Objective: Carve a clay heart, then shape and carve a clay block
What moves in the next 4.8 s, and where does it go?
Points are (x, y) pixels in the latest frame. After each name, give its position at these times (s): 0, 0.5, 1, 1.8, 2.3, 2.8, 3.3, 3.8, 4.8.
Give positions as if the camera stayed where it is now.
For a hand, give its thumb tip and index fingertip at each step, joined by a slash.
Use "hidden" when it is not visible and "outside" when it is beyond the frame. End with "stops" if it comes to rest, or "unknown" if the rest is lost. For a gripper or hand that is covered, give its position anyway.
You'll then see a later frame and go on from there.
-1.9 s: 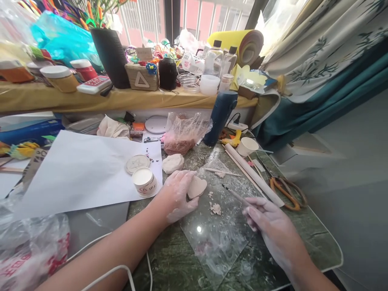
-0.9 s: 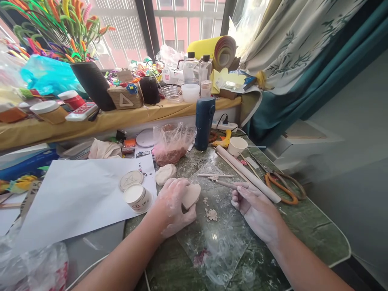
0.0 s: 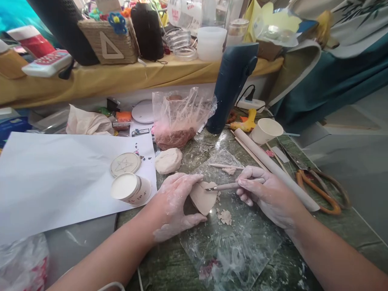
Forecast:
grey metal-tipped carving tool: (232, 186) (230, 185) (231, 188) (232, 185) (231, 188) (232, 194) (232, 193) (231, 196) (232, 198)
right hand: (237, 179)/(241, 183) (234, 178)/(239, 184) (234, 181)/(239, 187) (239, 185)/(244, 188) (237, 189)/(240, 191) (238, 195)/(241, 196) (238, 194)/(241, 196) (238, 197)/(241, 198) (238, 198)/(242, 199)

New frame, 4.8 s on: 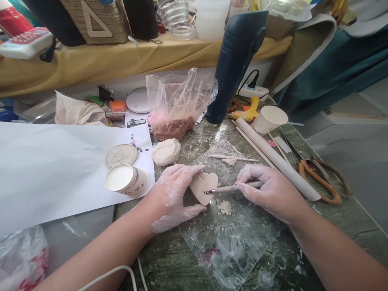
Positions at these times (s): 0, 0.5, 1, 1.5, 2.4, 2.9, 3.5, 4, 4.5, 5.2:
pale clay heart: (204, 188) (204, 187) (204, 187) (204, 187) (203, 187) hidden hidden (203, 186) (200, 188) (196, 191)
grey metal-tipped carving tool: (232, 188) (231, 186) (230, 188) (241, 194) (265, 211) (279, 205) (286, 199) (293, 201) (293, 208) (289, 209)
left hand: (203, 207)/(206, 170) (203, 208)/(206, 169) (203, 207)/(206, 170) (202, 207)/(205, 170) (200, 207)/(203, 170) (215, 223)/(221, 182) (218, 225)/(228, 182) (202, 206)/(210, 166) unknown
right hand: (238, 189)/(242, 190) (237, 187)/(240, 189) (235, 190)/(239, 192) (247, 194)/(251, 195) (278, 217)/(267, 214) (280, 197)/(276, 204) (300, 199)/(289, 200) (313, 206)/(293, 200) (318, 213)/(295, 205) (314, 215)/(293, 208)

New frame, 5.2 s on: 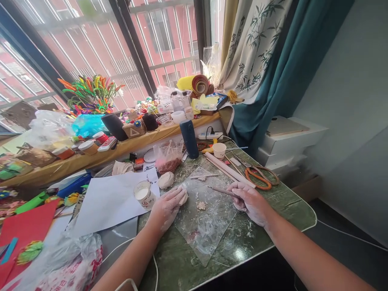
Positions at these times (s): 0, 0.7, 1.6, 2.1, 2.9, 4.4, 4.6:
grey metal-tipped carving tool: (224, 192) (226, 193) (202, 180) (209, 197) (201, 187) (199, 202) (199, 200)
left hand: (180, 204)/(189, 193) (183, 213)/(181, 194) (187, 211)/(184, 192) (186, 209)/(183, 191) (183, 204)/(181, 190) (181, 201)/(180, 193) (181, 201)/(182, 192)
right hand: (231, 190)/(230, 192) (229, 188)/(229, 193) (206, 181)/(204, 180) (210, 200)/(205, 196) (205, 189)/(198, 184) (198, 204)/(192, 197) (198, 204)/(192, 196)

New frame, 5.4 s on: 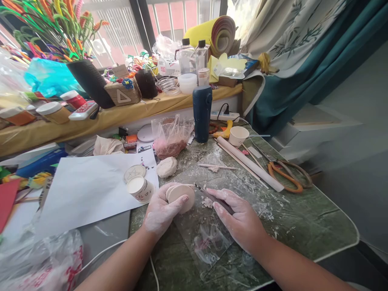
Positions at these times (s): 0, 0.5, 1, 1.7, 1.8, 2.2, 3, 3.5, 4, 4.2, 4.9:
grey metal-tipped carving tool: (214, 199) (214, 200) (214, 200) (215, 203) (215, 203) (218, 198) (224, 207) (229, 187) (224, 193) (224, 192) (211, 190)
left hand: (189, 196)/(185, 189) (190, 195)/(185, 189) (191, 196)/(188, 190) (194, 200)/(189, 193) (195, 201)/(190, 194) (197, 202)/(193, 196) (188, 195)/(186, 189) (193, 212)/(194, 191) (185, 209)/(187, 184) (188, 204)/(183, 182) (183, 208)/(183, 186)
right hand: (215, 204)/(205, 192) (213, 205)/(204, 193) (214, 205)/(203, 193) (214, 206)/(203, 194) (214, 206)/(203, 194) (218, 201)/(208, 190) (241, 221)/(227, 221) (231, 192)/(225, 182) (229, 199)/(222, 190) (229, 198)/(223, 188) (209, 193)/(204, 188)

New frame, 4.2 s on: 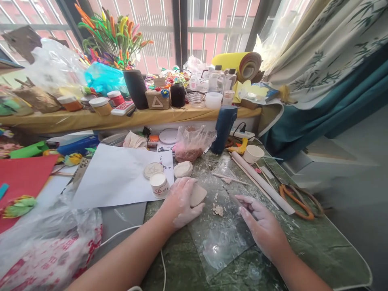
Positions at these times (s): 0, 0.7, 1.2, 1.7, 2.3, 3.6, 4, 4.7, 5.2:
grey metal-tipped carving tool: (236, 202) (224, 197) stops
left hand: (201, 207)/(199, 185) (195, 209)/(198, 188) stops
right hand: (241, 207)/(235, 198) (222, 199)/(217, 194) (222, 199)/(215, 194) (221, 200)/(215, 194) (222, 198)/(215, 193) (221, 200)/(215, 195) (221, 199)/(215, 194) (221, 202)/(215, 197) (221, 202)/(215, 197)

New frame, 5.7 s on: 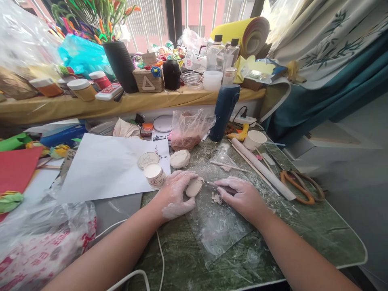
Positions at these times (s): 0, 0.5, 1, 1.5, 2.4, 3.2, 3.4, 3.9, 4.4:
grey metal-tipped carving tool: (221, 187) (219, 189) (219, 189) (219, 189) (219, 196) (220, 192) stops

